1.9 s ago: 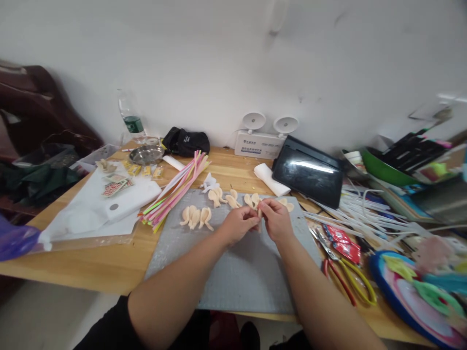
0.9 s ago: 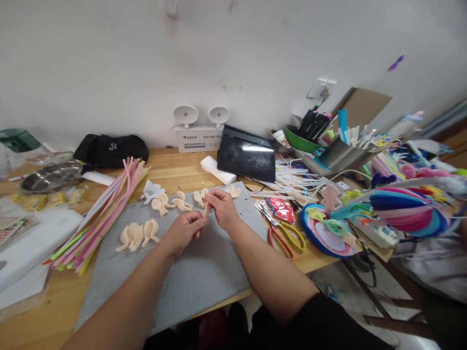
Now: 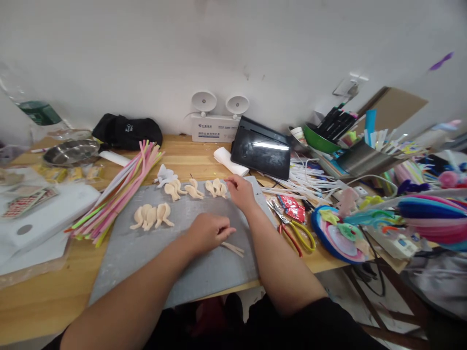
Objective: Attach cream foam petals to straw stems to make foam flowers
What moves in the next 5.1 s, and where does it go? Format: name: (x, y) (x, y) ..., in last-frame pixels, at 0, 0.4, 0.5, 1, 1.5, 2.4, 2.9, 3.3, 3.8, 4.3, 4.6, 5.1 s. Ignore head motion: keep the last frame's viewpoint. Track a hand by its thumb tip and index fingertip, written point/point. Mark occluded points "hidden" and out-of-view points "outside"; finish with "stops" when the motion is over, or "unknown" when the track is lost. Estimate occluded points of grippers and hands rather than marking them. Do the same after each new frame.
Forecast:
short cream stem pieces: (232, 248) (233, 250) (232, 252) (223, 243) stops
bunch of cream foam petals: (152, 216) (152, 216) (152, 216) (152, 216) (162, 213) (171, 197) (187, 200) (189, 196) (193, 195) (196, 197) (203, 186) (205, 184)
left hand: (234, 229)/(224, 236) (228, 244)/(227, 243) (226, 240)/(225, 243) (200, 206)/(199, 200) (175, 220)/(155, 205) (176, 190)/(179, 182) (180, 185)/(187, 189) (195, 198)/(195, 182) (207, 201)/(203, 178) (211, 213)/(206, 189) (207, 198)/(203, 195) (203, 196)/(201, 194)
right hand: (228, 182)/(224, 184) (226, 186)/(221, 185) (225, 186)/(221, 185) (232, 179)/(230, 178) (232, 180)/(229, 178) (208, 195)/(205, 193) (191, 213)/(196, 202) (196, 209)/(197, 202) (203, 202)/(201, 196) (203, 205)/(204, 200) (208, 198)/(206, 196) (208, 196)/(209, 192)

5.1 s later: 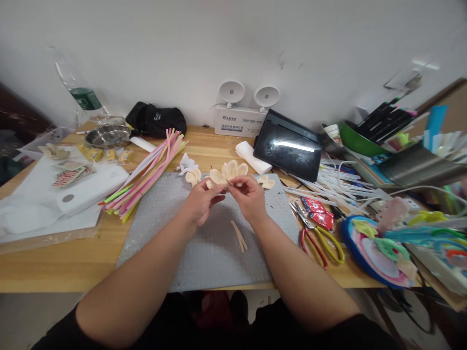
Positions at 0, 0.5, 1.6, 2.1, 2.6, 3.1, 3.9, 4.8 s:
bunch of cream foam petals: (227, 174) (228, 173) (220, 181) (220, 180) (221, 180) (217, 184) stops
right hand: (230, 187)/(231, 183) (227, 187)/(233, 181) (227, 188)/(231, 185) (227, 188)/(231, 183) (231, 186)/(235, 182) (230, 189)/(228, 184) (223, 193)/(228, 187) (222, 197)/(227, 189)

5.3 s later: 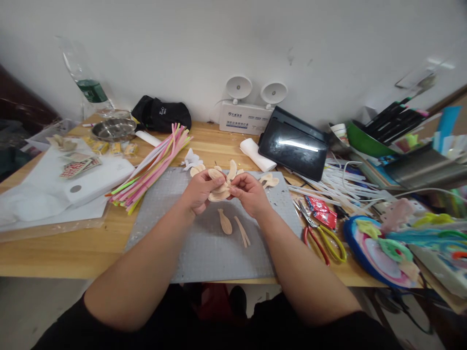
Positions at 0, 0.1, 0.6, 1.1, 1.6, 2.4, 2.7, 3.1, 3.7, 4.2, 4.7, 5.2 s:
bunch of cream foam petals: (222, 182) (222, 182) (230, 178) (238, 180) (233, 177) (210, 162) (213, 162) (229, 177) (231, 181) (231, 185) (231, 183) (234, 195)
single cream foam petal: (225, 224) (225, 224) (225, 224) (225, 224) (225, 224) (227, 227) (244, 186) hidden hidden hidden hidden hidden
left hand: (227, 179)/(224, 179) (227, 179)/(224, 178) (216, 169)/(220, 170) (238, 195)/(243, 187) (234, 189)/(239, 189) (216, 171)/(217, 169) (221, 175)/(223, 172) (233, 186)/(230, 180) (230, 186)/(232, 188) (232, 192)/(234, 187) (232, 193)/(231, 194) (237, 205)/(236, 206)
right hand: (230, 190)/(233, 185) (230, 189)/(234, 183) (239, 184)/(243, 181) (241, 189)/(239, 178) (236, 185)/(239, 185) (225, 215)/(212, 216) (242, 185)/(244, 183) (234, 185)/(238, 180) (235, 185)/(232, 184) (233, 188)/(241, 187) (237, 191)/(235, 185) (248, 197)/(239, 196)

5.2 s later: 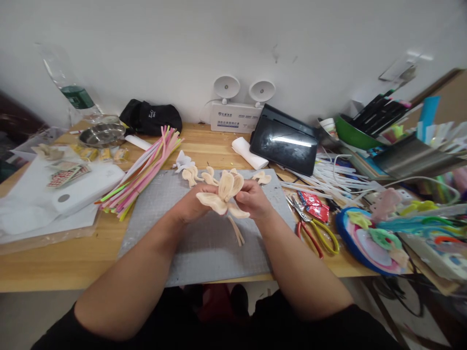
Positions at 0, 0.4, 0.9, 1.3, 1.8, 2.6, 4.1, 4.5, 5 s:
bunch of cream foam petals: (224, 195) (225, 208) (226, 219) (206, 183) (189, 169) (220, 188) (220, 188) (220, 188) (217, 179)
left hand: (227, 206)/(227, 206) (227, 219)/(230, 220) (230, 229)/(230, 231) (213, 191)/(209, 192) (197, 173)/(196, 169) (223, 194)/(225, 193) (228, 198)/(228, 193) (226, 197)/(228, 193) (221, 188)/(221, 191)
right hand: (237, 196)/(228, 196) (225, 205)/(224, 199) (226, 219)/(221, 211) (233, 209)/(228, 208) (246, 173)/(243, 171) (227, 184)/(225, 181) (229, 189)/(228, 189) (227, 192)/(227, 190) (232, 183)/(228, 177)

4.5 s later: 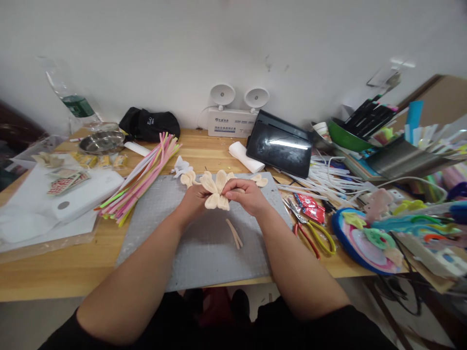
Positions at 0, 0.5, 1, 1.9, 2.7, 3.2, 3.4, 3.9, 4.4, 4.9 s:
bunch of cream foam petals: (217, 192) (215, 183) (209, 178) (211, 187) (217, 180) (215, 180) (214, 180) (219, 181) stops
left hand: (223, 200)/(225, 197) (219, 192)/(218, 194) (215, 186)/(215, 190) (218, 196)/(214, 199) (220, 189)/(217, 184) (221, 191)/(218, 185) (220, 191)/(217, 184) (217, 191)/(216, 188) (217, 194)/(209, 191) (219, 194)/(213, 186)
right hand: (225, 196)/(224, 193) (229, 187)/(225, 182) (221, 189)/(218, 185) (220, 194)/(219, 191) (224, 188)/(225, 185) (225, 187)/(224, 185) (223, 190)/(221, 184) (222, 190)/(224, 185) stops

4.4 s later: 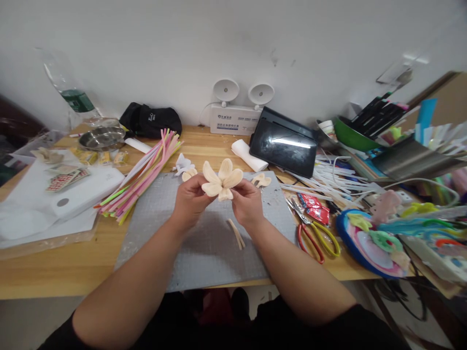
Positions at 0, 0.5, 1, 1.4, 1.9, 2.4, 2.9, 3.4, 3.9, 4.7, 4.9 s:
left hand: (220, 194)/(211, 190) (222, 193)/(216, 185) (226, 194)/(220, 187) (221, 194)/(214, 187) (222, 196)/(217, 184) (219, 193)/(213, 184) (222, 193)/(215, 185) (219, 189)/(211, 183) (219, 188)/(211, 181) (217, 188)/(209, 183) (215, 186)/(207, 180)
right hand: (225, 191)/(227, 186) (225, 190)/(228, 183) (226, 188)/(229, 182) (223, 194)/(228, 185) (226, 194)/(229, 187) (224, 193)/(225, 187) (219, 200)/(224, 185) (228, 193)/(226, 180) (225, 190)/(224, 179) stops

